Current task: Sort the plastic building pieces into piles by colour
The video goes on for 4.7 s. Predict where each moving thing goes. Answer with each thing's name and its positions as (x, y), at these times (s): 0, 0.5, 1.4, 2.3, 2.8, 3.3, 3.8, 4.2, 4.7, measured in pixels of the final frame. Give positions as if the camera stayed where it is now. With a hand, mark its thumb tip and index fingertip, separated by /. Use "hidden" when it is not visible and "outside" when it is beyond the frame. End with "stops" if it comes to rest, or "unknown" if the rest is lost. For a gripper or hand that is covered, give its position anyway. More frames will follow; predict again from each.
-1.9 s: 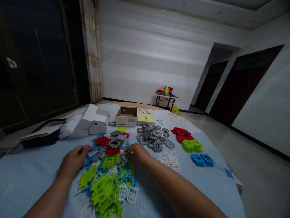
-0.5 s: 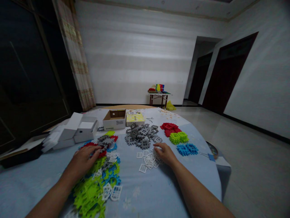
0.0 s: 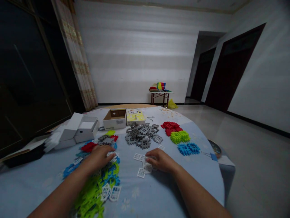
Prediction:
white window piece: (111, 156) (112, 157) (129, 142) hidden hidden hidden hidden hidden hidden
white window piece: hidden hidden (114, 159) (111, 158) (112, 157) (129, 143) hidden hidden hidden
left hand: (115, 154)/(115, 151) (115, 154)/(115, 155) (132, 142)/(128, 146) (112, 158)/(113, 155) (114, 158)/(112, 159) (128, 143)/(128, 145) (115, 154)/(114, 153) (114, 163)/(112, 163) (113, 156)/(112, 160)
right hand: (148, 160)/(145, 157) (159, 143)/(157, 142) (160, 144)/(157, 142) (161, 148)/(157, 145) (161, 146)/(158, 144) stops

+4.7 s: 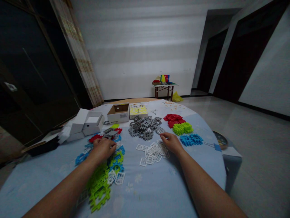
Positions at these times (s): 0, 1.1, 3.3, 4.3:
left hand: (117, 146)/(116, 150) (119, 149)/(123, 147) unknown
right hand: (162, 137)/(159, 135) (161, 138)/(158, 136) (194, 136)/(187, 127) (121, 166)/(117, 161)

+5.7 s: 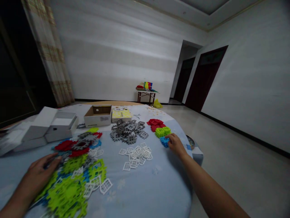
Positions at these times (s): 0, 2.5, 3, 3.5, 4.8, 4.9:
green frame piece: (97, 168) (97, 168) (97, 168) (107, 157) (160, 132) (158, 131)
right hand: (171, 142)/(165, 138) (169, 128)/(165, 126) (113, 165)/(107, 159) (112, 155)/(107, 153) (157, 129)/(162, 127) (154, 129)/(157, 126)

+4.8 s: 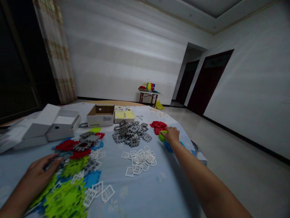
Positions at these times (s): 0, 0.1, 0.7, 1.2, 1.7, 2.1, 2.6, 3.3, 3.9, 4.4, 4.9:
white window piece: (97, 189) (97, 189) (99, 188) (114, 167) (126, 156) (126, 156) (126, 156) (126, 156) (126, 156) hidden hidden
white window piece: (108, 194) (108, 194) (108, 194) (108, 194) (108, 194) (109, 193) (135, 156) hidden hidden hidden hidden
white window piece: hidden hidden hidden (101, 156) (101, 156) (101, 156) (101, 156) (103, 154) (115, 143) hidden hidden
left hand: (60, 158)/(59, 157) (61, 158)/(60, 156) (61, 159)/(61, 156) (60, 160)/(60, 156) (61, 160)/(60, 156) (60, 160)/(60, 157) (60, 160)/(59, 157) (104, 157)/(105, 155) (117, 144)/(114, 148) (97, 140)/(95, 141) (99, 156)/(96, 154)
right hand: (161, 132)/(166, 130) (158, 132)/(161, 129) (92, 211)/(92, 185) (112, 171)/(109, 168) (130, 157)/(128, 154) (108, 211)/(102, 195) (133, 159)/(130, 152) (146, 144)/(143, 142) (149, 143)/(146, 141) (151, 143)/(148, 142) (151, 145)/(148, 144)

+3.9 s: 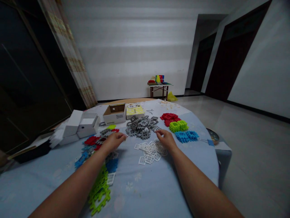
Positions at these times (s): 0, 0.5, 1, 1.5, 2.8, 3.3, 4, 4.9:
white window piece: hidden hidden (114, 146) (113, 144) (125, 147) (126, 147) hidden hidden
red building piece: hidden hidden hidden hidden (100, 147) (100, 147) (105, 141) (101, 139)
left hand: (127, 137)/(127, 141) (111, 135)/(110, 136) (116, 148)/(113, 147) (112, 145)/(111, 144) (125, 146)/(126, 142) (126, 149)/(126, 146) (109, 142)/(107, 140) (100, 132)/(101, 135)

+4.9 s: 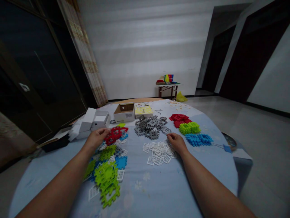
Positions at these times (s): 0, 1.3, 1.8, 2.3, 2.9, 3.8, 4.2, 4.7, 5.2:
red building piece: (112, 136) (178, 118) (176, 117) (175, 120) stops
bunch of green building pieces: (108, 180) (108, 180) (108, 180) (108, 180) (107, 171) (117, 156) (116, 161) stops
white window piece: (94, 192) (94, 192) (94, 192) (94, 192) (94, 192) (102, 176) (105, 170) (97, 173) (120, 148)
right hand: (169, 137)/(166, 136) (179, 119)/(182, 115) (178, 116)/(180, 113) (142, 140)/(140, 135) (98, 197)/(96, 180) (99, 185)/(104, 179) (110, 163)/(113, 163) (103, 174)/(104, 166) (122, 153)/(121, 152)

